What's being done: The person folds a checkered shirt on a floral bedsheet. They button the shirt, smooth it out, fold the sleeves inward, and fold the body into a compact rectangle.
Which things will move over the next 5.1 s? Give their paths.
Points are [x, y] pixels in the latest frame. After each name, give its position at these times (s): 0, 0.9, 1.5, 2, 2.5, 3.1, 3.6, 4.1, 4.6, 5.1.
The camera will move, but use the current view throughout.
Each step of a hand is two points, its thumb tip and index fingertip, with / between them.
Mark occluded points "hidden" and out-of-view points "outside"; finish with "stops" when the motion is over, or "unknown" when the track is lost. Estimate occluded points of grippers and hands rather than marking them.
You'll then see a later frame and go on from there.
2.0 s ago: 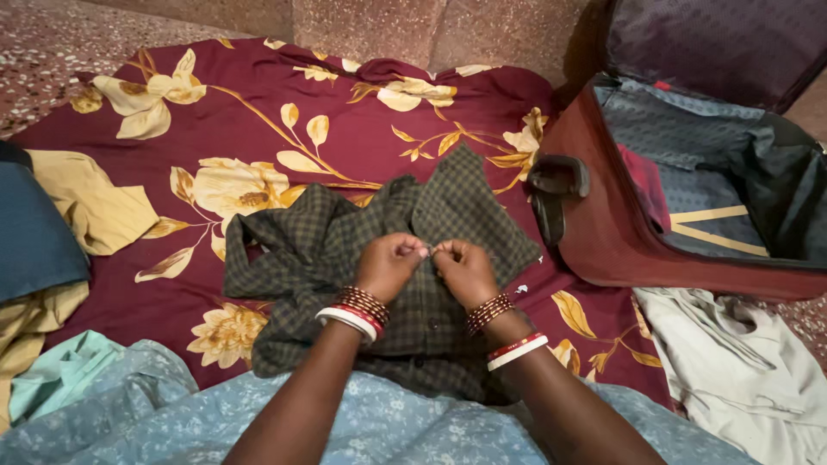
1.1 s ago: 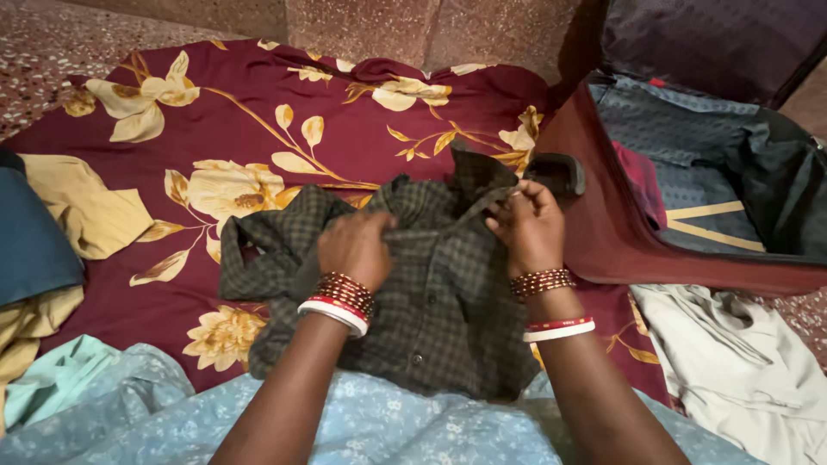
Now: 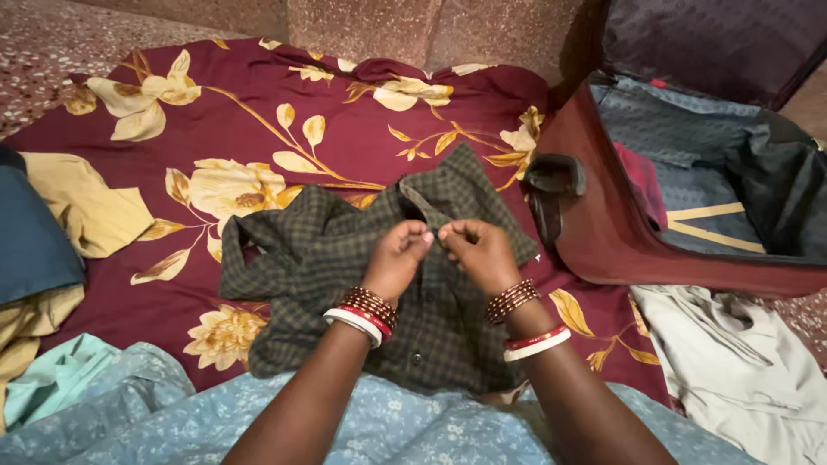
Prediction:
dark green checkered shirt: [398, 279] [396, 277] [392, 264] [393, 260] [392, 260] [392, 259] [392, 252] stops
left hand: [431, 236]/[431, 232] [433, 237]/[425, 232] [452, 255]/[440, 246] [426, 228]/[427, 232] [438, 230]/[434, 228] [444, 240]/[441, 229] [445, 252]/[438, 234] [424, 228]/[425, 222] [431, 229]/[432, 227] [436, 230]/[433, 225]
right hand: [444, 233]/[441, 237] [444, 235]/[436, 238] [505, 198]/[501, 193] [455, 231]/[449, 233] [449, 229]/[448, 235] [453, 227]/[452, 218] [515, 192]/[519, 187] [457, 223]/[452, 222] [444, 230]/[447, 235] [449, 231]/[446, 234]

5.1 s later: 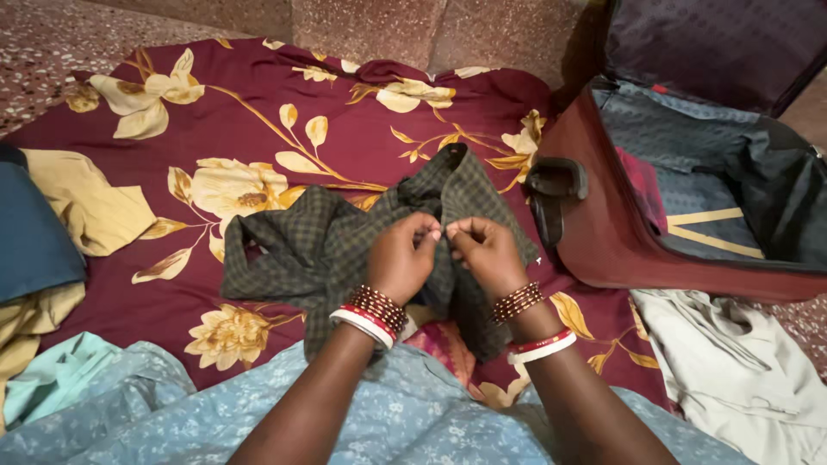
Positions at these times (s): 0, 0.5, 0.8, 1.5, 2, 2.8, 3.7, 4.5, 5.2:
dark green checkered shirt: [394, 251] [396, 251] [397, 257] [399, 275] [407, 289] [407, 290] [400, 299] [407, 290] [404, 283]
left hand: [438, 232]/[435, 227] [432, 233]/[431, 226] [390, 208]/[393, 206] [397, 245]/[391, 240] [424, 246]/[391, 206] [379, 198]/[376, 194] [397, 241]/[379, 272] [350, 245]/[338, 246] [444, 245]/[445, 225]
right hand: [452, 233]/[448, 236] [462, 231]/[458, 227] [503, 223]/[497, 223] [415, 232]/[433, 188] [437, 354]/[439, 341] [494, 215]/[479, 199] [476, 288]/[491, 278] [563, 215]/[563, 204] [476, 228]/[462, 220]

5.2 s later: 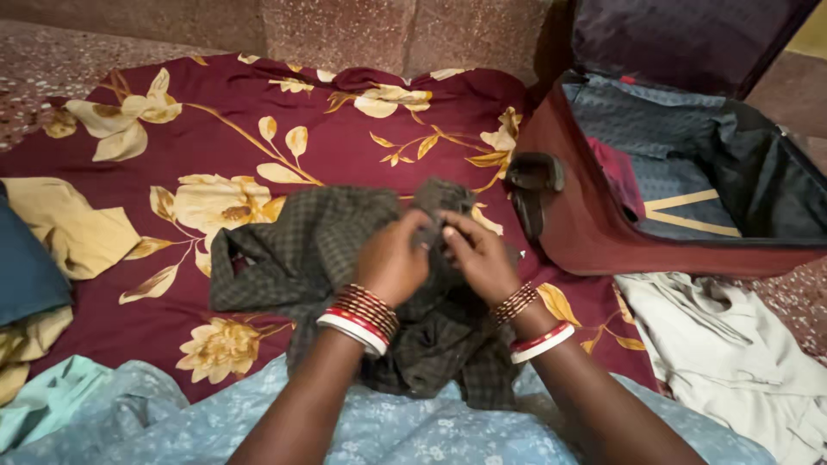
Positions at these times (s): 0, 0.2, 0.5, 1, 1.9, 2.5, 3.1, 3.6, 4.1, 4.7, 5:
dark green checkered shirt: [388, 287] [386, 287] [388, 284] [386, 292] [391, 299] [389, 300] [393, 301] [385, 301] stops
left hand: [424, 247]/[424, 227] [449, 267]/[447, 233] [458, 263]/[441, 247] [440, 248]/[416, 223] [403, 223]/[416, 232] [431, 242]/[421, 233] [398, 235]/[387, 231] [424, 236]/[422, 229] [422, 238]/[420, 232] stops
right hand: [455, 228]/[441, 221] [457, 227]/[449, 232] [480, 206]/[464, 218] [481, 204]/[446, 204] [431, 257]/[432, 234] [439, 250]/[438, 240] [446, 236]/[449, 228] [439, 241]/[443, 231] [439, 244]/[434, 243] [432, 251]/[437, 251] [445, 243]/[443, 246]

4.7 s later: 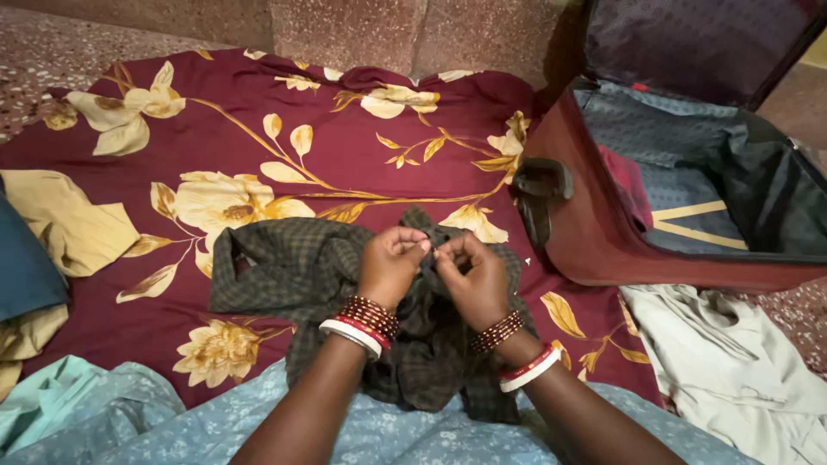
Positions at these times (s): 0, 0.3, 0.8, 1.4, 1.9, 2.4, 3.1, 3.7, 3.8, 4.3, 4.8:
dark green checkered shirt: [390, 307] [389, 306] [397, 308] [408, 301] [380, 275] [382, 278] stops
left hand: [426, 244]/[424, 240] [430, 248]/[424, 238] [427, 260]/[421, 250] [338, 222]/[339, 228] [385, 257]/[373, 235] [369, 260]/[361, 256] [384, 229]/[384, 227] [387, 241]/[385, 240] stops
right hand: [439, 255]/[443, 255] [451, 248]/[449, 250] [469, 248]/[463, 231] [523, 195]/[526, 179] [413, 246]/[415, 245] [417, 243]/[421, 246] [385, 245]/[400, 252] [411, 245]/[408, 239] [408, 250]/[409, 247] stops

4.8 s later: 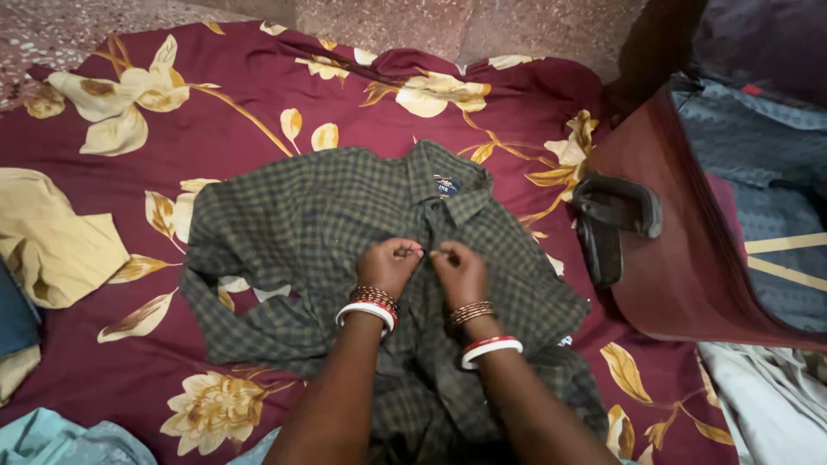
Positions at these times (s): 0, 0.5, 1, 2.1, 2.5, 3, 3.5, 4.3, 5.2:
dark green checkered shirt: [406, 296] [406, 296] [406, 294] [406, 295] [406, 295] [419, 277] [405, 281] [413, 295] [407, 284]
left hand: [421, 253]/[416, 248] [419, 253]/[415, 248] [419, 251]/[413, 246] [413, 252]/[413, 247] [346, 204]/[314, 186] [350, 144]/[334, 118] [431, 321]/[417, 310] [346, 384]/[357, 372] [417, 316]/[416, 311]
right hand: [434, 254]/[443, 248] [428, 255]/[434, 250] [426, 256]/[426, 259] [431, 253]/[426, 256] [506, 228]/[515, 226] [527, 166]/[559, 136] [450, 338]/[459, 316] [503, 391]/[501, 371] [443, 319]/[456, 306]

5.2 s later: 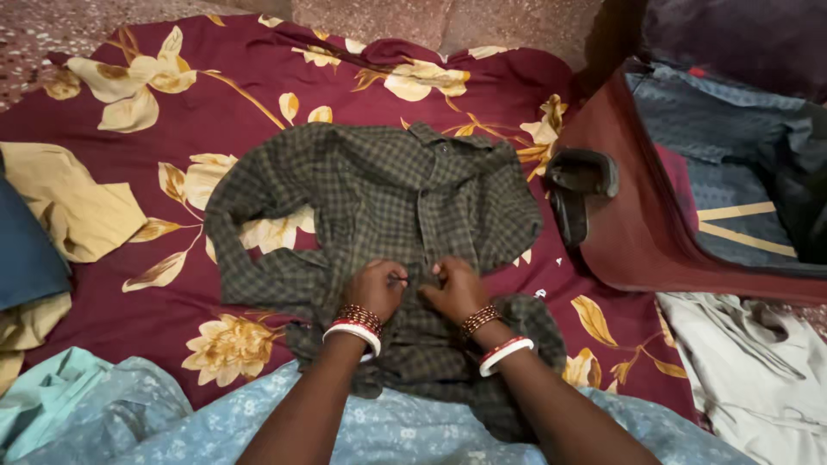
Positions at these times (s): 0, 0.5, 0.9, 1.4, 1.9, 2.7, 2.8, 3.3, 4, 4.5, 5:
dark green checkered shirt: [394, 254] [395, 252] [391, 254] [395, 251] [394, 249] [391, 247] [392, 247] [402, 268] [413, 232] [408, 234] [404, 228]
left hand: [403, 282]/[402, 277] [402, 279]/[399, 276] [411, 281]/[407, 278] [415, 283]/[410, 280] [416, 286]/[414, 283] [411, 278]/[407, 279] [411, 278]/[407, 280] [375, 220]/[346, 206] [301, 93]/[294, 84] [320, 240]/[283, 227] [314, 251]/[298, 237]
right hand: [428, 286]/[440, 275] [440, 297]/[459, 297] [439, 315]/[451, 304] [450, 287]/[453, 281] [425, 283]/[425, 288] [420, 285]/[423, 289] [420, 284]/[422, 288] [493, 221]/[501, 220] [583, 122]/[589, 114] [488, 268]/[507, 250] [512, 226]/[523, 216]

